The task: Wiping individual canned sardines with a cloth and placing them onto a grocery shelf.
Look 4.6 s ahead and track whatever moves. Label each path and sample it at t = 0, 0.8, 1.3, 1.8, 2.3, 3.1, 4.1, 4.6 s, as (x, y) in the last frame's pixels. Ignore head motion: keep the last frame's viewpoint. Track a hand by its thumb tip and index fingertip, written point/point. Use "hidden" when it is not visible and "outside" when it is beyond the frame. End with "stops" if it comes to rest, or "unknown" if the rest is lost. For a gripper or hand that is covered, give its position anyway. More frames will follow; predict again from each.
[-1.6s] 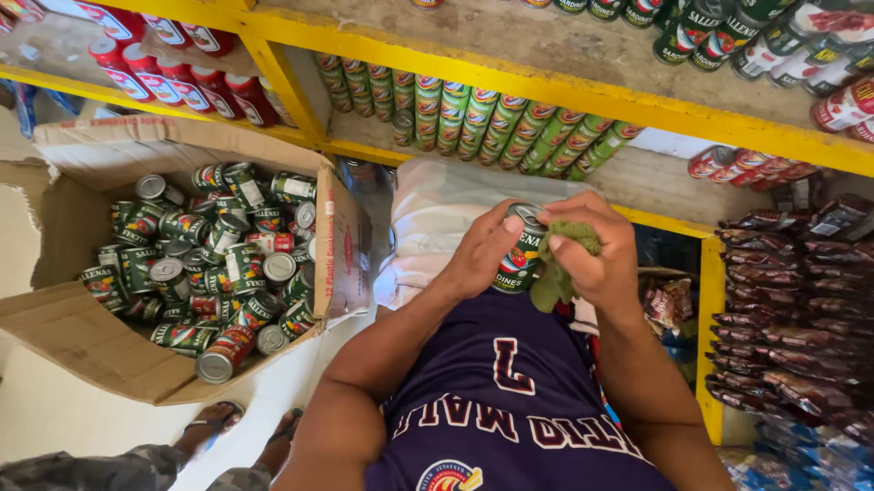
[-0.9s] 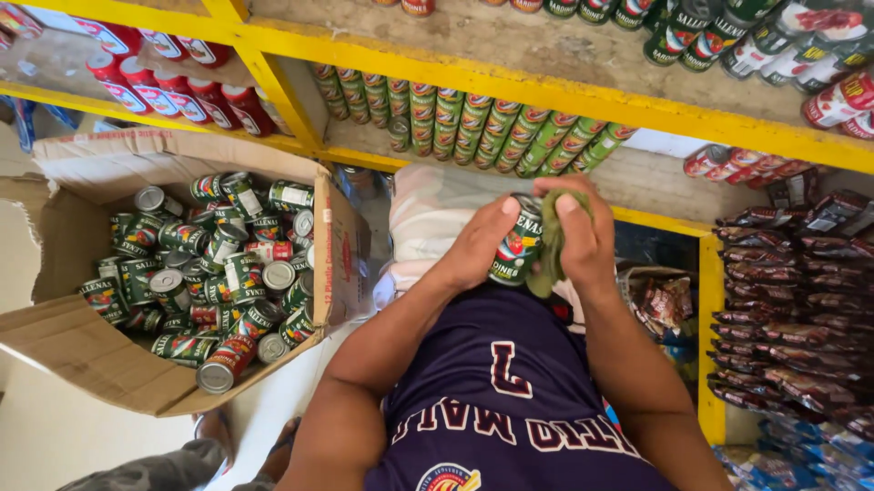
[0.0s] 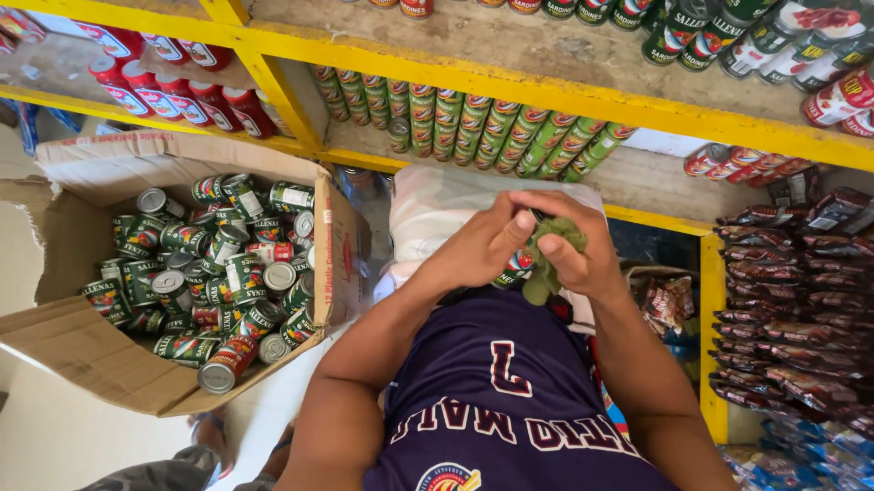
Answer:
green sardine can: (519, 254) (523, 250) (518, 255) (552, 151) outside outside outside outside
olive green cloth: (550, 258) (573, 252) (567, 255) (568, 192) (602, 216) (577, 235) stops
left hand: (531, 217)/(523, 215) (513, 212)/(533, 229) (512, 219)/(531, 237) (558, 194)/(533, 143) (634, 94)/(603, 26) outside (699, 45)/outside (704, 45)/outside
right hand: (540, 241)/(519, 198) (557, 282)/(552, 204) (548, 284)/(538, 213) (603, 139)/(565, 121) (612, 176)/(596, 174) (590, 203)/(575, 206) stops

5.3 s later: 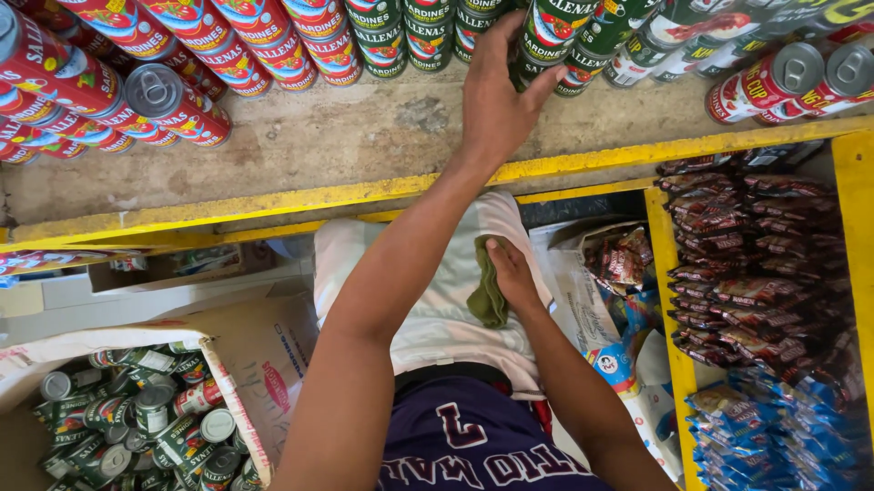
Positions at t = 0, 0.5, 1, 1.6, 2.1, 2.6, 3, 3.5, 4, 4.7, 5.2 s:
green sardine can: (557, 23) (463, 94) stops
olive green cloth: (486, 282) (488, 284) (477, 296) (455, 300) (403, 304) (489, 346) (535, 390) (504, 334) (541, 386) (276, 256) (98, 370)
left hand: (557, 74)/(523, 16) (559, 78)/(520, 20) (347, 262)/(316, 252) (161, 373)/(168, 359) (420, 329)/(426, 313) (483, 385)/(479, 366) (502, 396)/(507, 378) (510, 372)/(515, 352) (544, 435)/(542, 399) (319, 289)/(306, 273) (140, 377)/(139, 373)
right hand: (493, 244)/(481, 247) (494, 246)/(482, 247) (458, 271)/(472, 250) (448, 249)/(455, 241) (535, 286)/(533, 269) (577, 357)/(562, 354) (573, 353)/(558, 348) (572, 375)/(565, 377) (541, 375)/(542, 373) (546, 369)/(549, 364) (528, 383)/(514, 361)

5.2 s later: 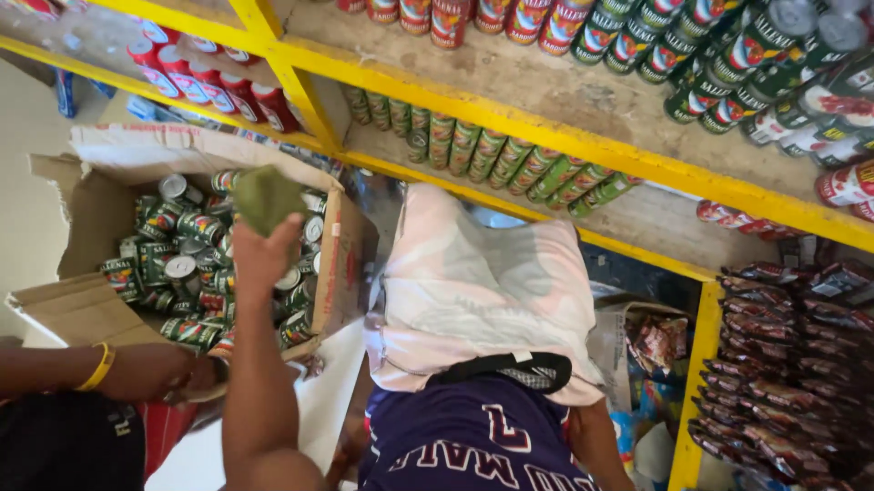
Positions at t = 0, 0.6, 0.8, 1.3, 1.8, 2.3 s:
olive green cloth: (268, 199) (262, 220) (284, 213) (286, 227) stops
left hand: (292, 221)/(289, 219) (298, 253)/(278, 234) (298, 241)/(293, 247) (318, 246)/(301, 248) (324, 243)/(302, 244) (326, 241)/(304, 246)
right hand: (568, 404)/(564, 378) (571, 410)/(569, 407) (574, 425)/(579, 387) (590, 435)/(590, 423) (577, 421)/(588, 404) (553, 428)/(558, 415)

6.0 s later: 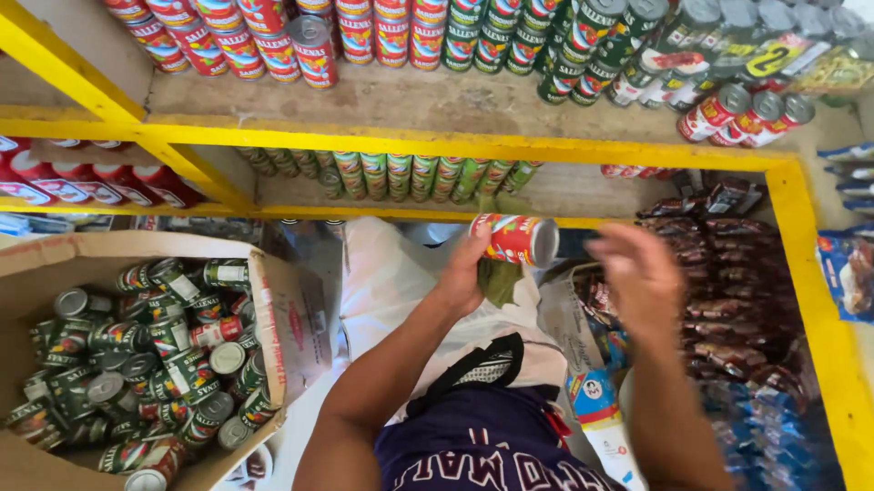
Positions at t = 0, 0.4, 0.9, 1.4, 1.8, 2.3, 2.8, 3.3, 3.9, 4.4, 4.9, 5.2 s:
olive green cloth: (498, 273) (529, 217) (497, 270) (575, 238) (482, 274) (518, 260) (539, 274) (535, 288) (544, 236) (512, 272) (505, 269) (528, 246)
red sardine can: (515, 240) (551, 292) (497, 246) (465, 270) (453, 302) (480, 267) (501, 303) (460, 254) (467, 258) (470, 279) (471, 281) (444, 256)
left hand: (483, 229)/(510, 228) (550, 298)/(544, 255) (478, 235)/(486, 221) (438, 242)/(480, 257) (444, 243)/(475, 279) (456, 245)/(485, 268) (489, 289)/(496, 284) (439, 241)/(465, 218) (454, 269)/(476, 227) (468, 280)/(482, 248) (472, 276)/(483, 253) (428, 224)/(461, 234)
right hand: (622, 260)/(623, 230) (551, 240)/(550, 234) (479, 281)/(498, 257) (604, 199)/(599, 200) (474, 315)/(471, 263) (493, 288)/(507, 251) (516, 300)/(523, 296) (545, 301)/(530, 264) (535, 237)/(532, 231) (503, 280)/(515, 274) (492, 275)/(507, 268) (534, 236)/(537, 220)

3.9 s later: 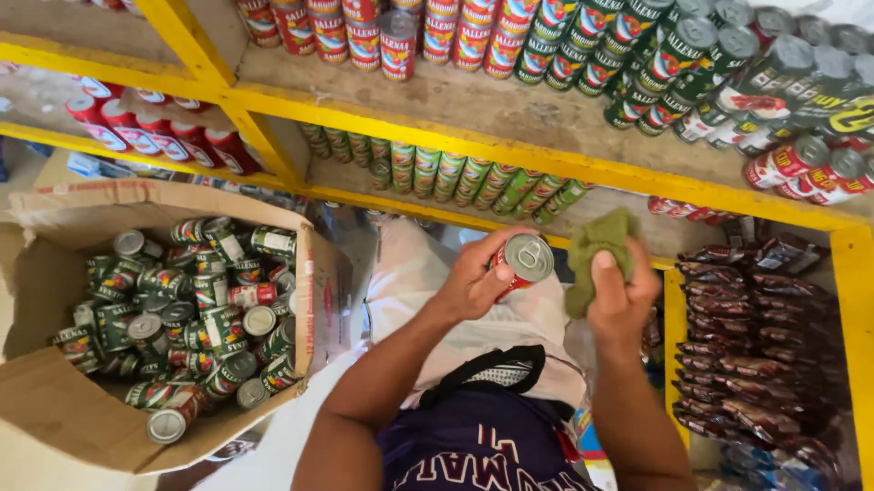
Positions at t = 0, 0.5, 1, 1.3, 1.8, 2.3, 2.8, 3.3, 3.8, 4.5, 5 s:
olive green cloth: (598, 256) (560, 286) (553, 281) (578, 264) (548, 270) (566, 259) (584, 268) (539, 255) (555, 239) (539, 272) (545, 279)
red sardine can: (520, 263) (519, 283) (519, 287) (493, 259) (505, 288) (521, 274) (513, 261) (502, 277) (512, 271) (499, 257) (501, 268)
left hand: (508, 270)/(533, 235) (519, 284)/(536, 256) (522, 282)/(535, 262) (485, 224)/(512, 241) (506, 263)/(512, 259) (500, 262)/(517, 250) (515, 290)/(515, 234) (494, 259)/(509, 252) (499, 257)/(517, 255) (478, 239)/(489, 234) (512, 273)/(497, 245)
right hand: (590, 256)/(586, 250) (550, 292)/(563, 289) (540, 286)/(555, 281) (586, 255)/(590, 241) (528, 300)/(529, 281) (542, 259)/(535, 244) (634, 270)/(592, 241) (542, 259)/(529, 243) (571, 210)/(562, 219) (512, 295)/(537, 256) (531, 282)/(536, 241)

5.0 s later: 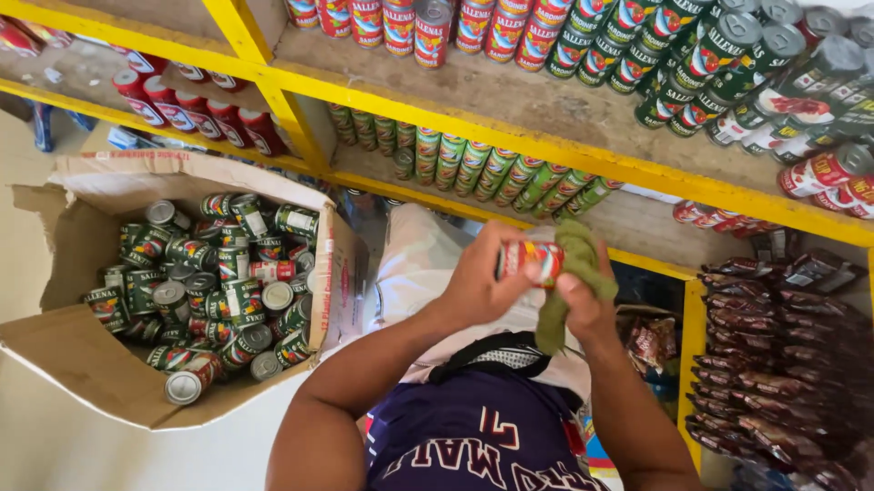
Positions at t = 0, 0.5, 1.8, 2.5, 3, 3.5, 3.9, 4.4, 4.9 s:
olive green cloth: (574, 277) (576, 279) (561, 235) (582, 236) (570, 251) (583, 258) (582, 271) (573, 276) (583, 279)
red sardine can: (530, 262) (537, 260) (520, 252) (520, 239) (528, 245) (535, 252) (530, 269) (532, 269) (537, 273)
left hand: (541, 267)/(527, 238) (540, 275)/(529, 240) (489, 216)/(516, 224) (527, 259)/(522, 195) (535, 275)/(531, 207) (545, 291)/(542, 220) (540, 298)/(544, 243) (534, 297)/(540, 231) (547, 307)/(548, 238)
right hand: (559, 278)/(567, 237) (572, 275)/(568, 239) (553, 213)/(559, 184) (583, 242)/(580, 209) (553, 249)/(561, 233) (560, 265)/(572, 240) (564, 280)/(573, 257) (558, 273)/(565, 258) (562, 281)/(572, 262)

